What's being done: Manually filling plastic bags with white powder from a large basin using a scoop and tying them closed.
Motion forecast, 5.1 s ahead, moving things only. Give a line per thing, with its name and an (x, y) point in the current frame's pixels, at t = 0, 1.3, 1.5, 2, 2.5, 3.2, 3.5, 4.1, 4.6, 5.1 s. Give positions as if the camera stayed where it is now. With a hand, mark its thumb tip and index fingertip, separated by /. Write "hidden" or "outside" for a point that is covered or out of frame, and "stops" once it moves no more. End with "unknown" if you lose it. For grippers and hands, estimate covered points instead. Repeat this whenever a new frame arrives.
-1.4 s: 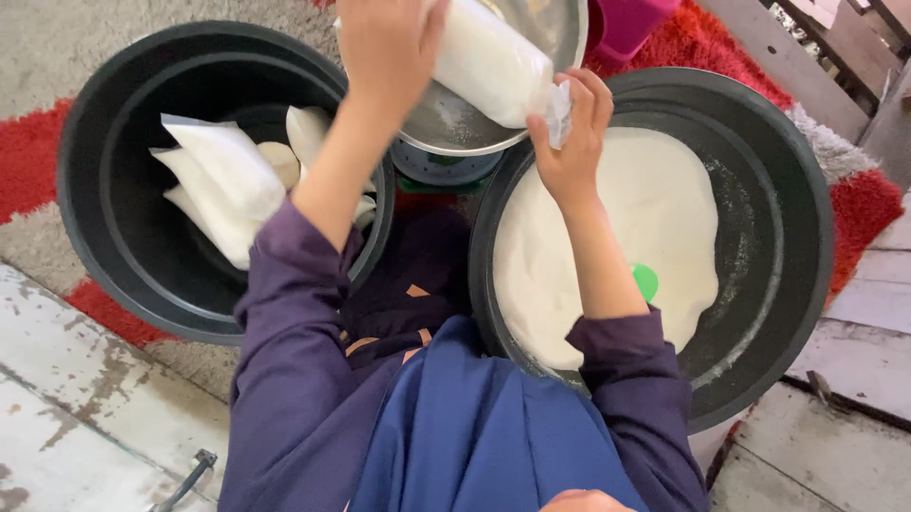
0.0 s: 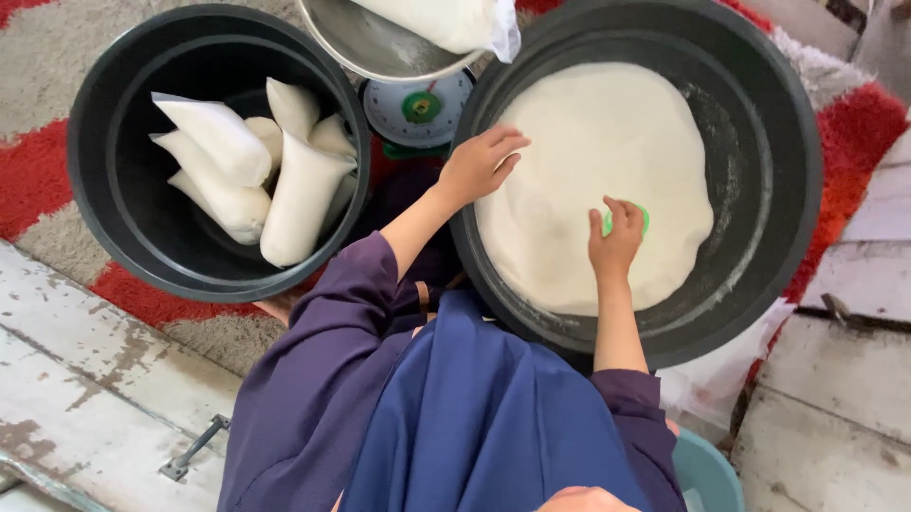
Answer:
plastic bag filled with white powder: (434, 17) outside (589, 7) (574, 200) (589, 202) (617, 201) (617, 203) (613, 214) (603, 215) (597, 214)
green plastic scoop: (626, 223) (643, 218) stops
left hand: (513, 155)/(525, 142) (440, 90)/(417, 63) (469, 130)/(440, 97) (571, 245)/(584, 162) (576, 241)/(578, 176) (615, 205)/(616, 203) (614, 212)/(621, 207) (590, 213)/(593, 202) (579, 213)/(572, 194) (584, 192)/(575, 182)
right hand: (592, 210)/(604, 198) outside (798, 17)/(758, 46) (614, 185)/(587, 182) (631, 210)/(625, 203) (646, 236)/(656, 227) (642, 223)/(647, 223) (637, 240)/(648, 229) (652, 227)/(666, 232) (642, 231)/(668, 241)

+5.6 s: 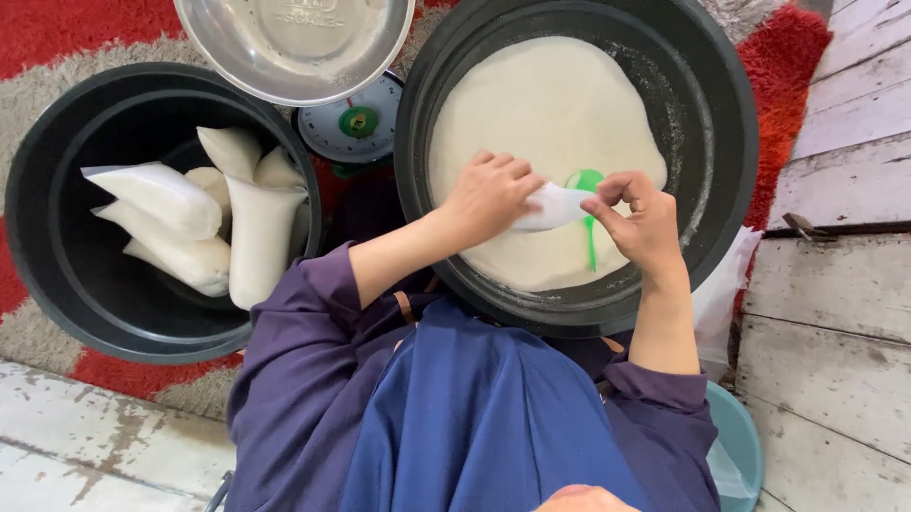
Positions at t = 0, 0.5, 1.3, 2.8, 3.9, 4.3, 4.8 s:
plastic bag filled with white powder: (544, 208) (534, 205) (543, 207) (533, 212) (525, 212) (533, 205) (535, 215)
left hand: (540, 211)/(542, 177) (536, 181)/(534, 191) (548, 199)/(533, 195) (536, 193)/(528, 198) (495, 195)/(529, 193) (512, 191)/(519, 194) (556, 170)/(549, 172)
right hand: (579, 202)/(597, 194) (571, 187)/(569, 175) (561, 193)/(559, 200) (548, 208)/(549, 196) (551, 209)/(550, 203) (550, 201)/(561, 202) (576, 203)/(577, 227)

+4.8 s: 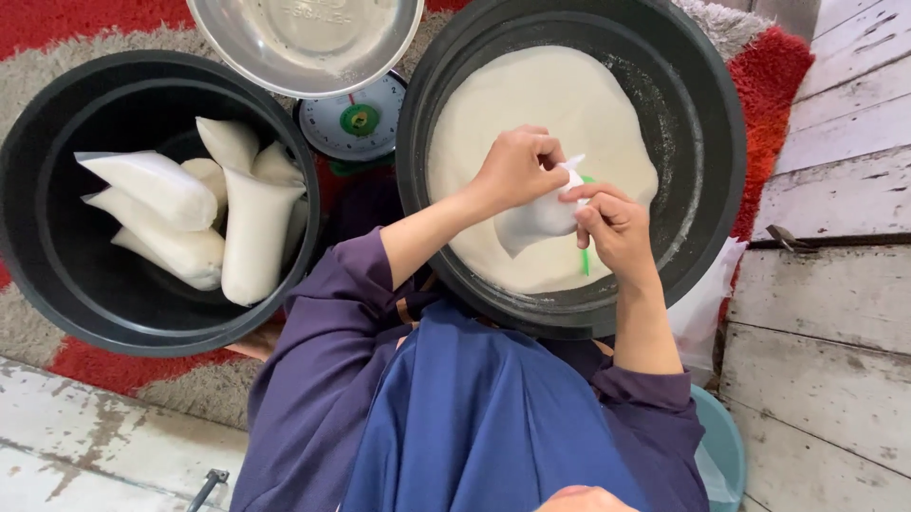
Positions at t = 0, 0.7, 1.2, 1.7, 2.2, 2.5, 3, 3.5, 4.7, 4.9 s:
left hand: (561, 173)/(554, 174) (539, 194)/(545, 207) (540, 220)/(542, 215) (541, 221)/(544, 191) (541, 214)/(538, 208) (540, 214)/(540, 205) (546, 210)/(538, 211) (522, 219)/(511, 221) (525, 231)/(513, 234) (530, 230)/(518, 232)
right hand: (579, 207)/(579, 230) (563, 208)/(557, 219) (552, 223)/(567, 199) (547, 218)/(547, 215) (547, 212)/(548, 210) (554, 217)/(547, 219) (561, 221)/(559, 217) (564, 208)/(566, 204) (566, 194)/(563, 198) (564, 195)/(562, 196)

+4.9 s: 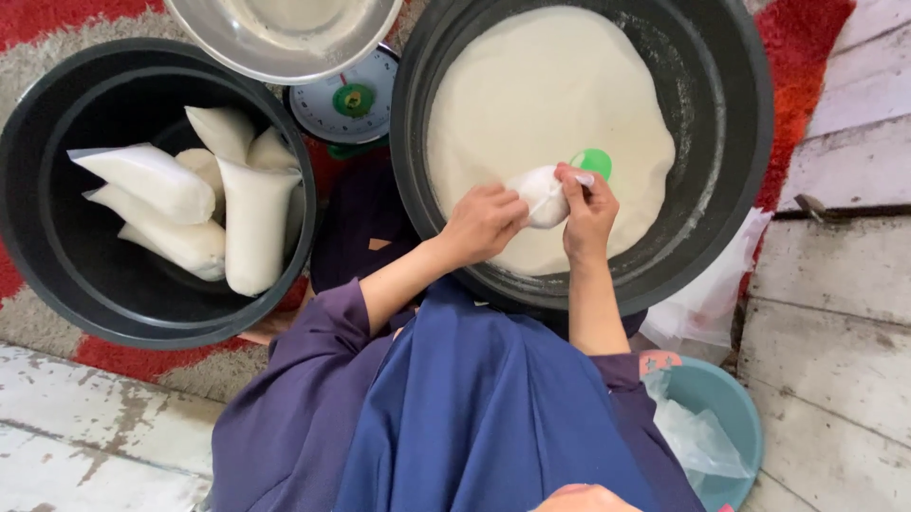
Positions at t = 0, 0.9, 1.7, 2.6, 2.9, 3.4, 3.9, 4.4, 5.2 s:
plastic bag filled with white powder: (541, 198) (549, 211) (545, 214) (542, 205) (535, 202) (545, 202) (592, 181) (584, 179) (549, 208)
left hand: (530, 219)/(517, 220) (548, 211)/(549, 184) (546, 200)/(549, 199) (536, 216)/(535, 220) (496, 187)/(504, 179) (494, 179)/(501, 166) (544, 178)/(518, 147) (542, 142)/(504, 146) (533, 190)/(552, 200)
right hand: (565, 179)/(563, 180) (557, 189)/(564, 183) (562, 203)/(554, 203) (562, 193)/(570, 187) (529, 219)/(563, 165) (549, 211)/(594, 172) (623, 197)/(677, 185) (597, 207)/(656, 197) (626, 114)/(581, 107)

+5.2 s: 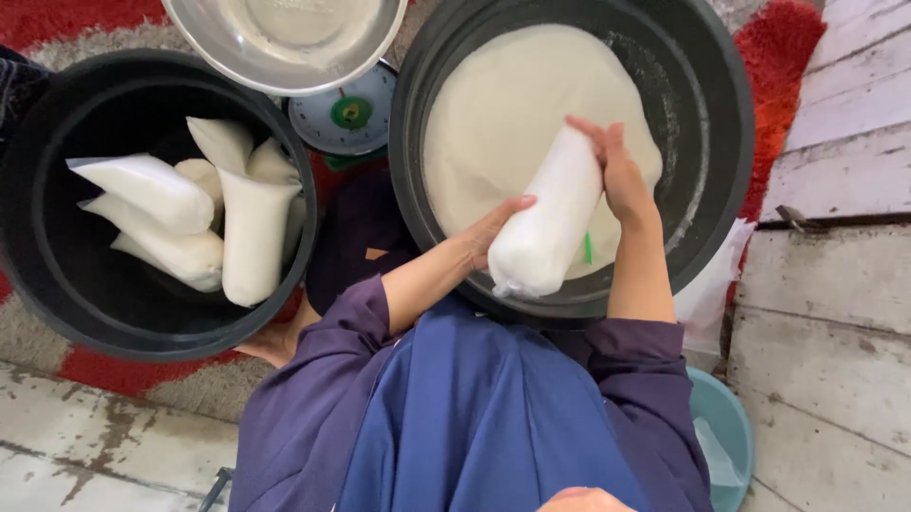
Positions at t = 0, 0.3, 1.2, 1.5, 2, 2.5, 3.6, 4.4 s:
plastic bag filled with white powder: (549, 213) (541, 218) (286, 213) (112, 224) (100, 259) (184, 247) stops
green plastic scoop: (588, 245) (588, 245) (546, 188) (531, 189) (530, 178) (617, 182) stops
clear plastic bag: hidden hidden hidden hidden hidden hidden (771, 262) (578, 125)
left hand: (531, 196)/(549, 207) (519, 199)/(540, 218) (328, 208)/(322, 157) (164, 233)/(83, 232) (151, 248)/(76, 262) (440, 156)/(444, 134) (480, 161)/(484, 149) (574, 117)/(572, 89)
right hand: (621, 125)/(578, 117) (602, 137)/(572, 160) (554, 207)/(568, 177) (544, 198)/(553, 172) (554, 194)/(558, 174) (764, 280)/(770, 275) (792, 291)/(784, 274) (612, 143)/(624, 137)

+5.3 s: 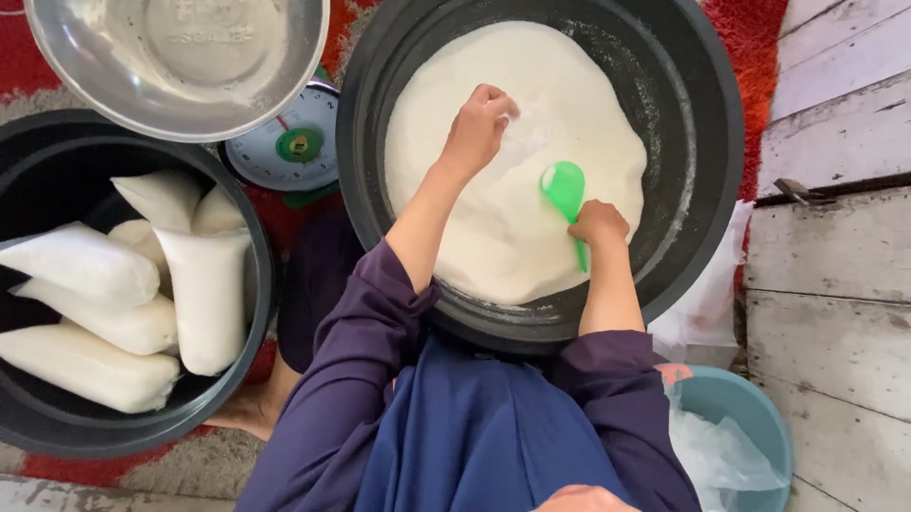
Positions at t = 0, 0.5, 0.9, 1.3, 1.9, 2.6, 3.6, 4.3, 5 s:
green plastic scoop: (567, 196) (575, 159) (529, 216) (562, 140) (550, 149) (542, 147) (513, 212) (579, 90) (549, 86)
clear plastic bag: (518, 137) (518, 108) (517, 111) (483, 108) (482, 117) (509, 131) (518, 109) stops
left hand: (497, 124)/(514, 115) (494, 97)/(496, 97) (486, 122)/(513, 93) (492, 143)/(507, 119) (515, 160)/(525, 108) (516, 155)/(548, 98) (484, 127)/(512, 85) (500, 122)/(503, 71) (511, 118)/(506, 70)
right hand: (574, 233)/(585, 225) (602, 179)/(602, 181) (558, 217)/(559, 214) (601, 176)/(593, 167) (591, 182)/(585, 172) (566, 176)/(566, 162) (548, 215)/(539, 218) (609, 149)/(601, 125) (574, 145)/(577, 117)

